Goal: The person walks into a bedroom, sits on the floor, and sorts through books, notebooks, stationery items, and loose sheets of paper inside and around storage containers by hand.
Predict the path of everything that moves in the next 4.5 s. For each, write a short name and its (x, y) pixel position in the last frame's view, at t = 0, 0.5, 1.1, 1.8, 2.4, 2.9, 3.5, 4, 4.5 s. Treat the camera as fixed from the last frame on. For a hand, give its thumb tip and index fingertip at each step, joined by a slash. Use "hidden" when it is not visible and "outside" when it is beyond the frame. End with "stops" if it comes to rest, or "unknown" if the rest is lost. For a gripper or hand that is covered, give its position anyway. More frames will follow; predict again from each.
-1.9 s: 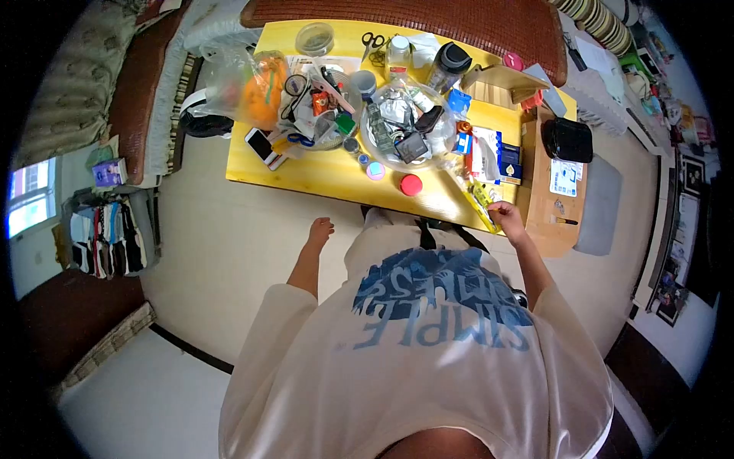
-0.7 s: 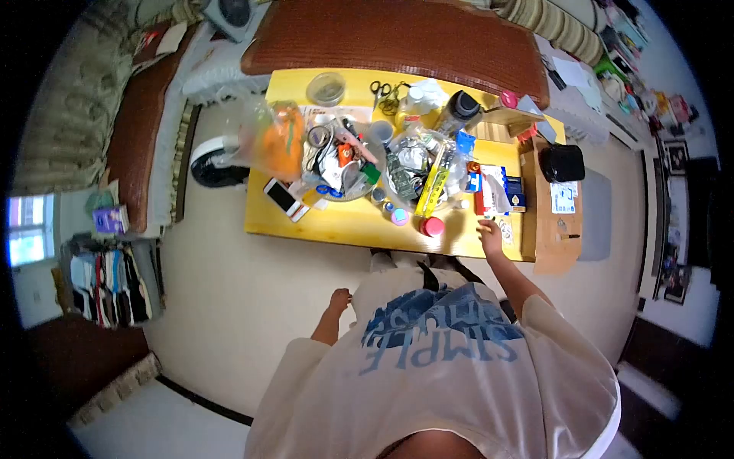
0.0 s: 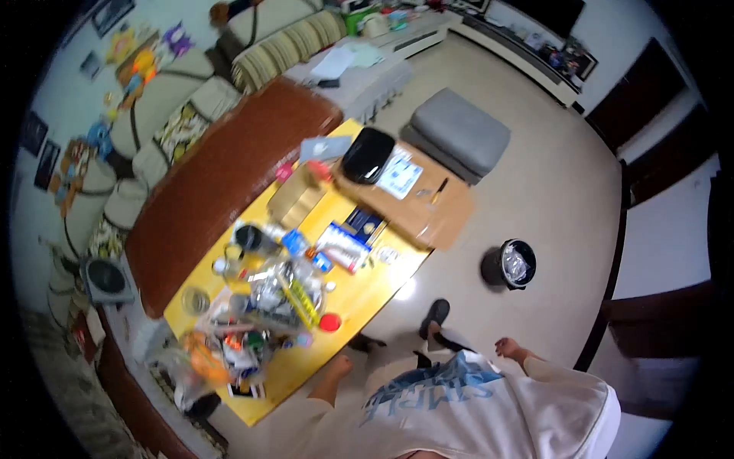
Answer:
left hand: (349, 363)/(350, 363) (459, 266)/(459, 267) (477, 180)/(472, 182) (561, 141)/(560, 143) (598, 126)/(594, 124) (637, 148)/(638, 151) (646, 145)/(648, 143) (680, 184)/(683, 185) (689, 221)/(692, 223)
right hand: (496, 351)/(494, 347) (523, 311)/(522, 309) (572, 230)/(570, 229) (576, 198)/(574, 200) (631, 137)/(630, 138) (638, 170)/(636, 171) (656, 156)/(660, 156) (670, 189)/(674, 194) (677, 218)/(678, 225)

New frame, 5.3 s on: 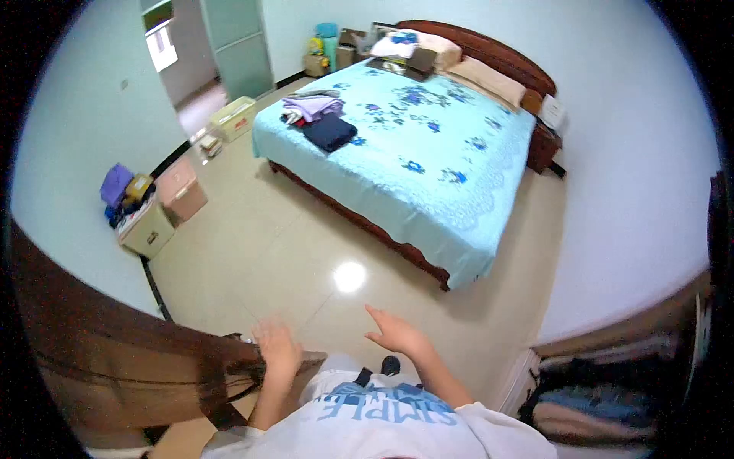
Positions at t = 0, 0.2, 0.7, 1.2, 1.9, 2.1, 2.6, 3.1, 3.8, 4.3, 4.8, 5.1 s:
left hand: (301, 339)/(287, 317) (301, 328)/(281, 313) (288, 207)/(282, 207) (252, 175)/(252, 177) (218, 195)/(218, 199) (200, 125)/(200, 128) (203, 140)/(203, 144) (196, 127)/(195, 131) (226, 120)/(224, 123) stops
right hand: (368, 336)/(367, 306) (370, 298)/(371, 273) (327, 190)/(325, 181) (275, 143)/(274, 142) (229, 104)/(228, 104) (236, 93)/(238, 93) (243, 81)/(245, 80) (241, 88)/(244, 88) (238, 105)/(238, 104) (241, 112)/(241, 110) stops

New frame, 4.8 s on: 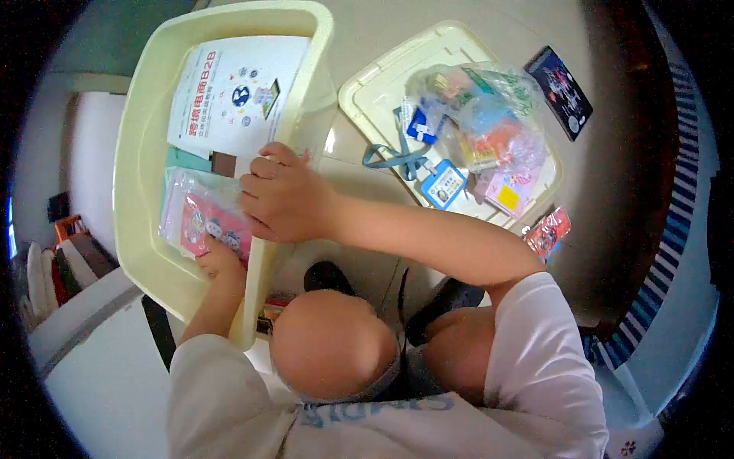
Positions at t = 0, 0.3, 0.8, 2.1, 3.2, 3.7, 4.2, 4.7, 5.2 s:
clear plastic bag of stationery: (482, 117) (482, 117) (492, 121) (546, 184) (476, 173) (467, 200) (451, 208) stops
left hand: (207, 235)/(200, 254) (201, 227)/(209, 233) (205, 223)/(216, 221) (453, 231)/(457, 195) (423, 149)/(419, 139) (456, 206)/(462, 203) (445, 263)/(440, 245) (439, 174)/(419, 139) (428, 162)/(404, 126)
right hand: (251, 218)/(260, 207) (256, 225)/(268, 211) (508, 186)/(523, 168) (617, 213)/(628, 202) (527, 206)/(535, 216) (523, 192)/(525, 182) (480, 244)/(483, 213) (484, 220)/(495, 209) (433, 205)/(426, 190)

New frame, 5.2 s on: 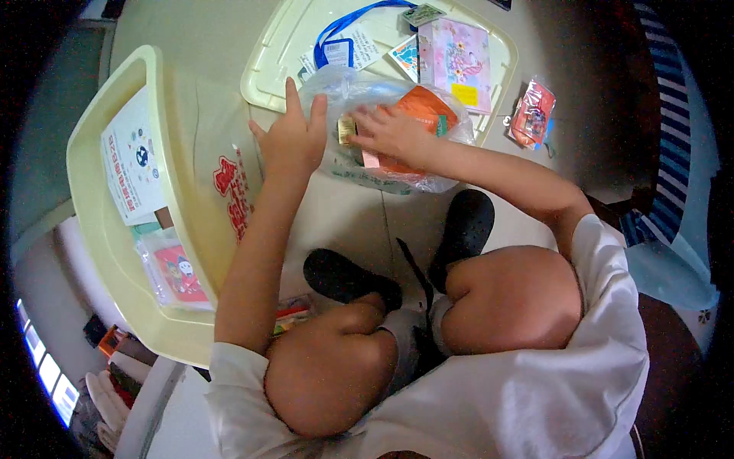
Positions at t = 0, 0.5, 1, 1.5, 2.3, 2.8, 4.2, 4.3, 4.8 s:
clear plastic bag of stationery: (390, 135) (387, 136) (412, 245) (411, 233) (377, 225) stops
white B2B textbook: (135, 161) (135, 161) (135, 161) (135, 161) (135, 161) (130, 177) (87, 166) (91, 166) (135, 174)
brown and white NOTEBOOK: (164, 217) (164, 217) (164, 217) (164, 217) (164, 217) (164, 217) (149, 204) (152, 200) (172, 220)
left hand: (323, 100)/(284, 82) (342, 138)/(316, 128) (403, 258)/(390, 249) (391, 215)/(382, 210) (185, 255)/(181, 221) (152, 251)/(160, 242) (169, 242)/(182, 231) (172, 239)/(186, 227) (173, 239)/(188, 222)
right hand: (376, 142)/(358, 130) (438, 114)/(427, 80) (411, 231)/(401, 234) (408, 201)/(404, 195) (408, 163)/(373, 137) (137, 217)/(116, 210) (76, 187)/(62, 175) (83, 185)/(69, 173) (156, 196)/(128, 197)

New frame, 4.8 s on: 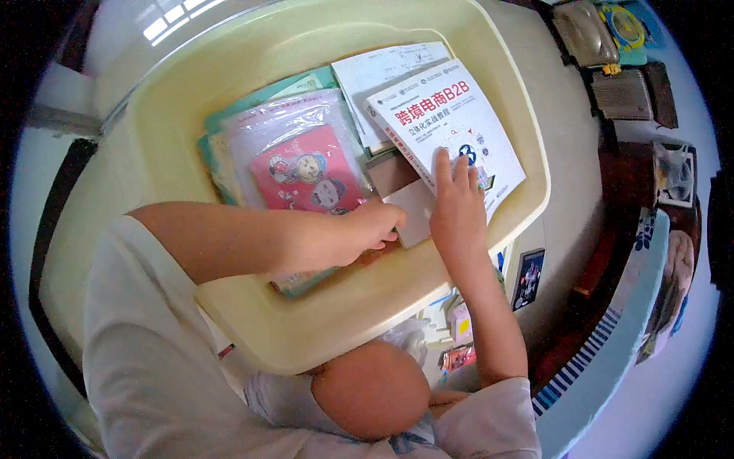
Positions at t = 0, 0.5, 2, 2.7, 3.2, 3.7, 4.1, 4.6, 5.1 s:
white B2B textbook: (447, 138) (565, 190) (512, 336) (483, 261) (499, 279) stops
brown and white NOTEBOOK: (401, 195) (428, 180) (428, 194) (436, 152) (453, 50) (434, 97) (464, 88) (434, 144) (461, 134)
white panda notebook: hidden hidden (495, 179) (495, 179) (445, 188) (429, 181) (425, 183) (450, 199) (482, 186)
left hand: (404, 220)/(402, 219) (403, 222)/(401, 219) (403, 188)/(392, 157) (422, 133)/(407, 126) (404, 44)/(407, 25) (400, 78)/(407, 67) (425, 69)/(433, 48) (398, 167)/(397, 142) (458, 171)/(444, 151)
right hand: (447, 198)/(451, 154) (593, 270)/(602, 240) (525, 353)/(523, 348) (452, 262)/(465, 247) (520, 176)/(524, 160) (482, 174)/(509, 164) (481, 180)/(506, 171) (494, 168)/(487, 151) (549, 149)/(527, 137)

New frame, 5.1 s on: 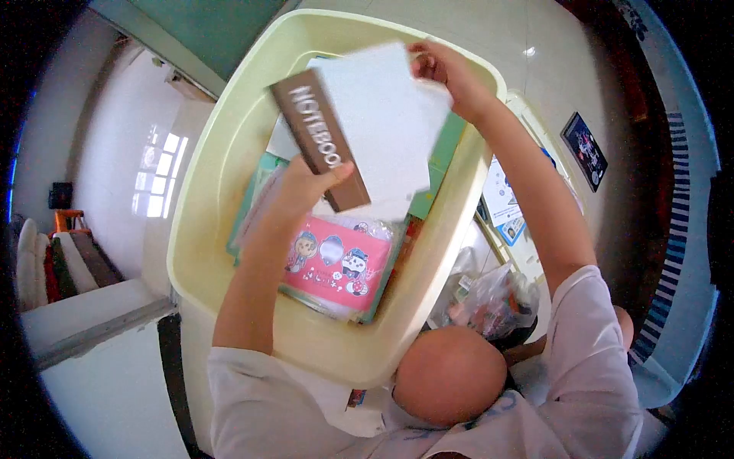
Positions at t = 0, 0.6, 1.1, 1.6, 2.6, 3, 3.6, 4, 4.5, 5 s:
brown and white NOTEBOOK: (350, 126) (321, 131) (323, 121) (554, 99) (502, 211) (502, 211) (502, 211) (502, 211) (502, 211) hidden
white panda notebook: (427, 132) (401, 96) (386, 81) hidden hidden hidden hidden hidden hidden hidden
white printed paper sheet: (284, 135) (284, 135) (284, 135) (284, 135) (284, 135) (309, 126) (272, 138) (259, 111) (275, 164) (303, 174)
beige notebook with green picture: hidden hidden hidden hidden hidden hidden (325, 138) (438, 77) (549, 193) (520, 202)
left hand: (353, 168)/(344, 156) (336, 158)/(324, 132) (329, 152)/(316, 134) (300, 131)/(338, 137) (297, 187)/(283, 176) (290, 182)/(271, 160) (271, 138)/(232, 115) (247, 128)/(239, 125) (256, 169)/(232, 145) (281, 156)/(276, 108)
right hand: (409, 60)/(393, 70) (387, 139)/(364, 80) (372, 133)/(365, 105) (583, 108)/(558, 103) (497, 70)/(490, 46) (347, 107)/(359, 81) (311, 168)/(299, 137) (515, 48)/(509, 37) (572, 167)/(562, 166) (519, 188)/(531, 182)

